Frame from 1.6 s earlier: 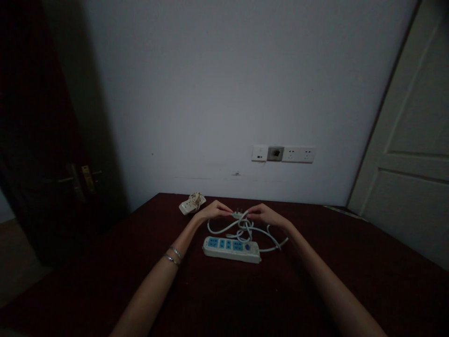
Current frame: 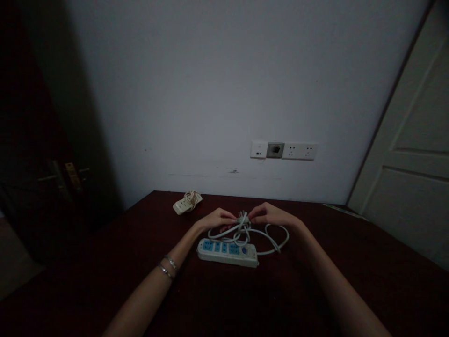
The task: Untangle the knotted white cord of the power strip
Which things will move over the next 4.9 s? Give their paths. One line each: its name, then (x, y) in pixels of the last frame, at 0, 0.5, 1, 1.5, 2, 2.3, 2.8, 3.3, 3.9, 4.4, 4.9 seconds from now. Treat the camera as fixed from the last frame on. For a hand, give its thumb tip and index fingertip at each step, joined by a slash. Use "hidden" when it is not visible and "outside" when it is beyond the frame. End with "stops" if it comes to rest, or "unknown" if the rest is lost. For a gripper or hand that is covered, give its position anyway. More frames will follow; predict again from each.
left hand: (237, 223)/(238, 225) (242, 219)/(239, 220) (246, 219)/(242, 221) (241, 217)/(242, 212) (244, 220)/(247, 218) (243, 217)/(246, 217) (240, 213)/(242, 213) (238, 211)/(239, 213) (231, 198)/(236, 213) (247, 219)/(255, 214) (245, 222)/(252, 219)
right hand: (251, 222)/(247, 223) (250, 221)/(253, 224) (249, 218)/(250, 218) (248, 222)/(248, 220) (249, 226)/(246, 222) (250, 226)/(246, 223) (251, 221)/(253, 223) (263, 199)/(264, 201) (259, 192)/(256, 192) (260, 190)/(259, 193) (269, 178)/(269, 178)

